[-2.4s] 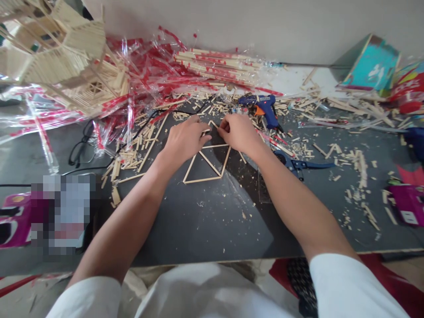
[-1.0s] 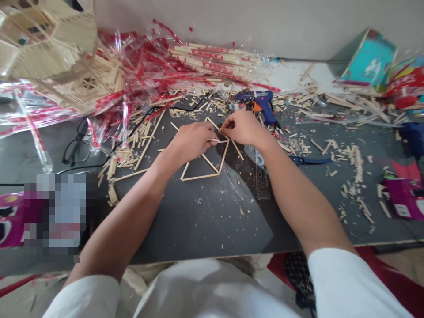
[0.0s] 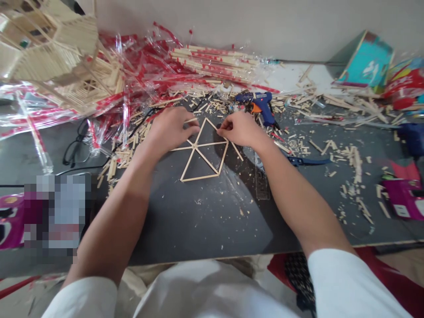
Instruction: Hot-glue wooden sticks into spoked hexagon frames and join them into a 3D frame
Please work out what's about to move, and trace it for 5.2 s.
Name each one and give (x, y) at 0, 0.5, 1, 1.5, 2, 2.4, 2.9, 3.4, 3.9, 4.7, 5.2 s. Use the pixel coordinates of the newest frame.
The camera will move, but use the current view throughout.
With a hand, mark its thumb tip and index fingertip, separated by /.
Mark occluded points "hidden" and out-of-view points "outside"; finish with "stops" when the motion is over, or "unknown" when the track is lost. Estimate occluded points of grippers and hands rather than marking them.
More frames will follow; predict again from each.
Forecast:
left hand: (199, 129)/(198, 129) (203, 135)/(203, 128) (204, 136)/(204, 126) (205, 135)/(208, 122) stops

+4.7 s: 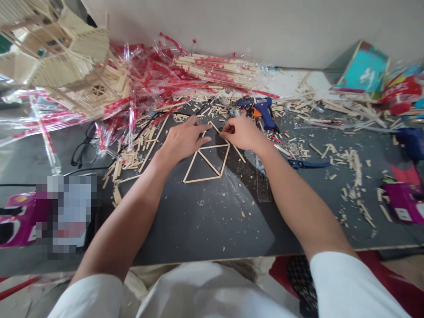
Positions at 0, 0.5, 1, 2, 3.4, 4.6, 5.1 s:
blue hot glue gun: (261, 107) (261, 107) (261, 107) (261, 107) (261, 107) (259, 106) (266, 92)
left hand: (208, 138)/(210, 126) (208, 138)/(210, 125) (199, 137)/(205, 137) (203, 133)/(212, 124) stops
right hand: (221, 134)/(222, 136) (221, 134)/(221, 136) (220, 134)/(222, 137) (220, 135)/(222, 138) (221, 135)/(222, 137) (263, 124)/(266, 126) (267, 121)/(266, 109)

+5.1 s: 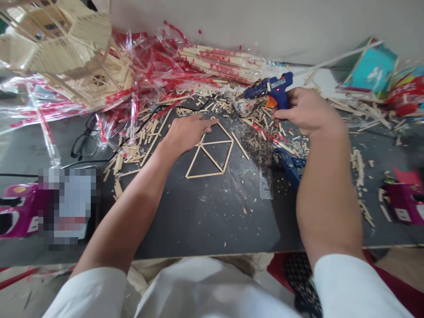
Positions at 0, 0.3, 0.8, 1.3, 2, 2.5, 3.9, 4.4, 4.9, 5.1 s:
blue hot glue gun: (273, 87) (290, 66) (247, 125) (237, 129) (237, 129) (236, 130) (247, 124) (277, 110) (269, 112) (272, 112)
left hand: (208, 127)/(216, 120) (208, 127)/(216, 120) (208, 127)/(217, 120) (208, 128)/(217, 120) (208, 128)/(217, 121) (209, 127)/(217, 121) (203, 120)/(211, 110) (188, 103)/(189, 112) (189, 110)/(186, 119) (176, 101)/(177, 112)
right hand: (272, 117)/(272, 105) (274, 106)/(277, 86) (241, 136)/(245, 128) (234, 141)/(238, 132) (234, 141)/(237, 133) (234, 141)/(237, 132) (240, 135)/(246, 129) (261, 122)/(267, 121) (256, 124)/(266, 125) (248, 125)/(266, 127)

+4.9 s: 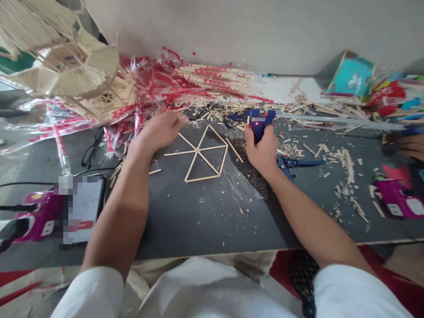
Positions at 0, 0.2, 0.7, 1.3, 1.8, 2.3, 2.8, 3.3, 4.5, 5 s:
blue hot glue gun: (257, 119) (259, 119) (283, 110) (323, 112) (312, 119) (302, 122) (268, 129) (267, 131) stops
short wooden stick: hidden hidden (167, 120) (174, 157) (173, 168) (174, 177) (173, 178) (172, 171) (175, 170) (175, 169)
left hand: (186, 120)/(184, 128) (174, 113)/(176, 123) (170, 126)/(172, 132) (173, 167)/(177, 157) (170, 168)/(178, 166) (172, 176)/(182, 177) (172, 175)/(178, 178) (170, 169)/(165, 159) (176, 171)/(172, 161) (180, 173)/(172, 155)
right hand: (247, 130)/(256, 131) (240, 132)/(256, 132) (259, 119)/(274, 118) (290, 124)/(310, 125) (288, 133)/(302, 127) (279, 130)/(294, 122) (246, 142)/(265, 127) (245, 144)/(260, 130) stops

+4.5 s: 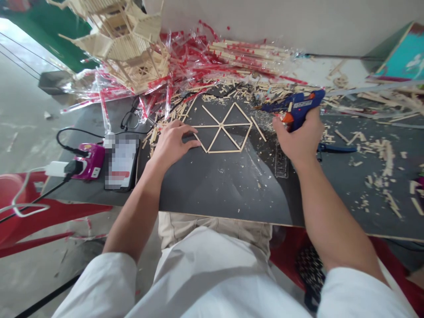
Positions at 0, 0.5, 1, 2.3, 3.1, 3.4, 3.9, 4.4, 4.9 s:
blue hot glue gun: (298, 105) (298, 105) (297, 106) (296, 106) (310, 110) (296, 116) (302, 117) stops
right hand: (274, 120)/(291, 107) (273, 119)/(290, 108) (273, 119)/(290, 108) (272, 119)/(289, 110) (291, 120)/(306, 119) (279, 119)/(292, 110) (207, 134)/(202, 128) (209, 135)/(204, 132) (209, 135)/(203, 132)

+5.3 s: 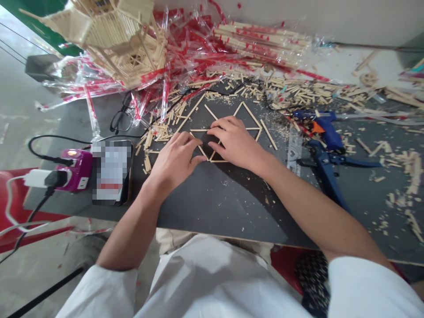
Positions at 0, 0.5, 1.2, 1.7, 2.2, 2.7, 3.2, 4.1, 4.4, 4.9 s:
blue hot glue gun: (321, 124) (321, 124) (321, 124) (321, 124) (321, 124) (319, 124) (319, 121) (254, 118) (247, 129) (243, 133)
left hand: (204, 155)/(203, 144) (204, 155)/(204, 144) (204, 156)/(202, 143) (204, 156)/(202, 142) (200, 154)/(198, 136) (221, 165)/(223, 153) (266, 224)/(254, 222) (236, 148)/(231, 153) (182, 112)/(185, 120) (192, 121)/(191, 127)
right hand: (211, 141)/(205, 136) (210, 141)/(204, 135) (210, 141)/(205, 135) (211, 142)/(205, 135) (219, 131)/(211, 121) (306, 136)/(333, 127) (311, 131)/(324, 126) (251, 138)/(254, 127) (240, 141)/(250, 128) (245, 145)/(245, 133)

